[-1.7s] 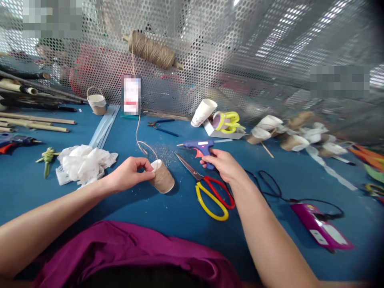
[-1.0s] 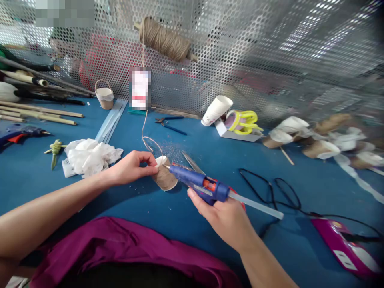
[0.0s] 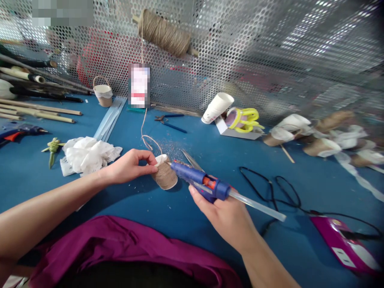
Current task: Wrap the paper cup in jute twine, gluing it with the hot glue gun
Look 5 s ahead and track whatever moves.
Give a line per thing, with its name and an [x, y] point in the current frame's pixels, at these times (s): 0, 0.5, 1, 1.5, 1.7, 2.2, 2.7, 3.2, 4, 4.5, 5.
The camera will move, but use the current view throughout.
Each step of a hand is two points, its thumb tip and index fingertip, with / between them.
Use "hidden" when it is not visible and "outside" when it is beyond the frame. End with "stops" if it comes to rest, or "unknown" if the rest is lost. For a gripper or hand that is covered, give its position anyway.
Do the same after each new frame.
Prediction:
right hand: [190, 189]/[189, 188] [190, 190]/[188, 190] [189, 191]/[188, 189] [193, 189]/[199, 204] [193, 189]/[198, 202] [192, 189]/[191, 190] [192, 189]/[193, 195] [195, 189]/[199, 205] [194, 189]/[197, 202] [189, 193]/[187, 190] [196, 187]/[199, 201]

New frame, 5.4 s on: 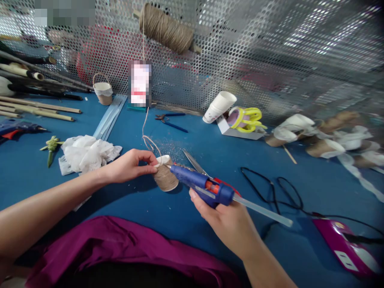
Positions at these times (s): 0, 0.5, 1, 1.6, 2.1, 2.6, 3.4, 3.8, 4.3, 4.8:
twine-wrapped paper cup: [166, 174] [165, 174] [166, 175] [167, 173] [165, 172] [167, 181] [171, 188] [171, 189] [173, 200] [170, 195]
blue hot glue gun: [204, 185] [198, 186] [209, 181] [223, 157] [213, 146] stops
jute twine strand: [143, 135] [143, 135] [143, 135] [143, 135] [143, 135] [153, 136] [182, 137] [175, 138] [176, 141] [177, 141]
left hand: [158, 169]/[155, 171] [159, 169]/[155, 171] [158, 169]/[155, 171] [158, 167]/[155, 170] [157, 167]/[155, 170] [159, 173]/[157, 174] [162, 178]/[158, 180] [161, 179]/[158, 181] [159, 185]/[157, 184] [158, 179]/[156, 177]
right hand: [192, 192]/[190, 194] [190, 195]/[187, 192] [196, 189]/[198, 200] [209, 161]/[207, 168] [207, 144]/[209, 143] [170, 157]/[173, 159] [187, 162]/[188, 162] [184, 165]/[186, 165] [184, 170]/[188, 175] [186, 174]/[191, 176]

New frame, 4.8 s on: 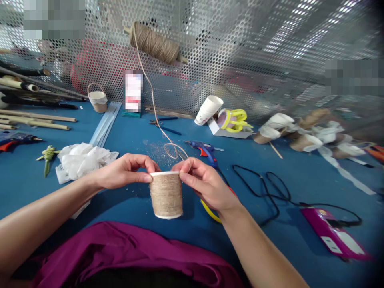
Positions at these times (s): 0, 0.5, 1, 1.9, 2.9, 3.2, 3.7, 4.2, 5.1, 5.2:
twine-wrapped paper cup: [166, 194] [162, 192] [161, 192] [159, 191] [165, 190] [164, 175] stops
blue hot glue gun: [204, 149] [204, 149] [204, 149] [204, 149] [204, 149] [203, 148] [217, 148] [203, 181] [199, 182] [199, 183]
jute twine strand: [170, 143] [159, 146] [157, 147] [196, 135] [137, 145] [143, 140] stops
left hand: [154, 180]/[152, 178] [162, 185]/[159, 183] [161, 183]/[159, 185] [160, 182]/[155, 184] [164, 179]/[157, 183] [159, 170]/[155, 174] stops
right hand: [180, 174]/[185, 175] [169, 179]/[171, 182] [167, 182]/[168, 185] [212, 119]/[214, 120] [154, 158]/[155, 161] [199, 143]/[197, 140] [205, 159]/[207, 160] [190, 189]/[190, 192] stops

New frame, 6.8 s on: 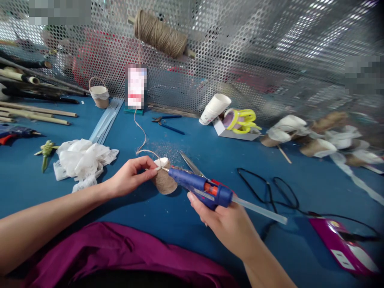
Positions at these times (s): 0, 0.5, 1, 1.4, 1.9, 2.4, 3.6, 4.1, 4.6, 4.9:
twine-wrapped paper cup: [165, 177] [165, 176] [165, 177] [165, 177] [165, 177] [165, 177] [165, 175] [165, 174] [166, 186] [169, 189]
blue hot glue gun: [203, 187] [208, 182] [208, 182] [208, 182] [203, 186] [204, 188] [217, 154] [204, 146] [207, 150] [207, 150]
jute twine strand: [145, 138] [145, 138] [145, 138] [145, 138] [145, 138] [145, 138] [145, 138] [145, 138] [152, 142] [163, 141]
left hand: [158, 170]/[155, 175] [157, 171]/[155, 174] [156, 170]/[154, 173] [156, 171]/[154, 174] [157, 171]/[154, 174] [157, 171]/[154, 174] [157, 170]/[153, 173] [157, 169]/[153, 174] [161, 177]/[155, 180] [163, 178]/[155, 180]
right hand: [190, 195]/[190, 204] [195, 189]/[198, 205] [195, 189]/[200, 205] [195, 189]/[201, 206] [191, 195]/[193, 208] [191, 196]/[191, 203] [205, 157]/[207, 165] [197, 146]/[202, 153] [170, 157]/[170, 161] [183, 162]/[184, 165]

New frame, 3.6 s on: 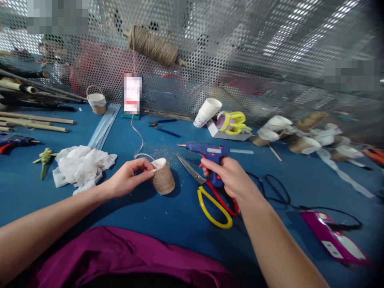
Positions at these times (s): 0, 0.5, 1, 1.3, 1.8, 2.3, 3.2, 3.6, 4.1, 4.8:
twine-wrapped paper cup: [163, 177] [162, 176] [164, 187] [166, 190] [167, 194] [166, 201] [158, 197] [159, 197] [157, 195] [159, 191]
blue hot glue gun: [209, 154] [198, 148] [200, 151] stops
jute twine strand: [142, 142] [142, 142] [149, 146] [160, 144] [159, 146] [159, 148] [147, 150] [156, 150] [154, 151] [145, 154]
left hand: [155, 172]/[151, 176] [155, 172]/[151, 176] [159, 178]/[153, 182] [160, 179]/[153, 182] [160, 181]/[154, 185] [156, 184]/[152, 186] [161, 190]/[155, 190] [160, 189]/[154, 189] [160, 192]/[155, 190] [159, 187]/[154, 190]
right hand: [199, 158]/[202, 166] [191, 148]/[196, 154] [166, 159]/[166, 163] [178, 164]/[180, 166] [176, 168]/[180, 172] [176, 173]/[181, 177] [166, 179]/[169, 183] [167, 178]/[172, 183] [166, 180]/[172, 184] [166, 182]/[168, 183]

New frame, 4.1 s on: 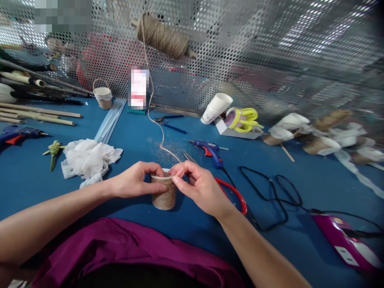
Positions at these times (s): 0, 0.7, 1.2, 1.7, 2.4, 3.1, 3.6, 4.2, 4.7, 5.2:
twine-wrapped paper cup: [163, 190] [166, 187] [168, 179] [168, 179] [165, 173] stops
blue hot glue gun: [209, 149] [209, 149] [210, 149] [223, 139] [202, 183] [203, 184] [202, 185] [207, 182] [201, 186] [209, 182]
jute twine strand: [162, 146] [153, 150] [154, 138] stops
left hand: [167, 188]/[161, 186] [166, 183]/[161, 186] [163, 176]/[158, 178] [162, 176]/[156, 177] [161, 169]/[155, 171] stops
right hand: [174, 176]/[180, 180] [173, 178]/[176, 179] [210, 159]/[212, 159] [215, 154]/[217, 149] [192, 190]/[190, 194] [192, 192]/[192, 189] [193, 191]/[193, 190] [196, 189]/[194, 189] [193, 193]/[192, 193] [198, 188]/[198, 196]

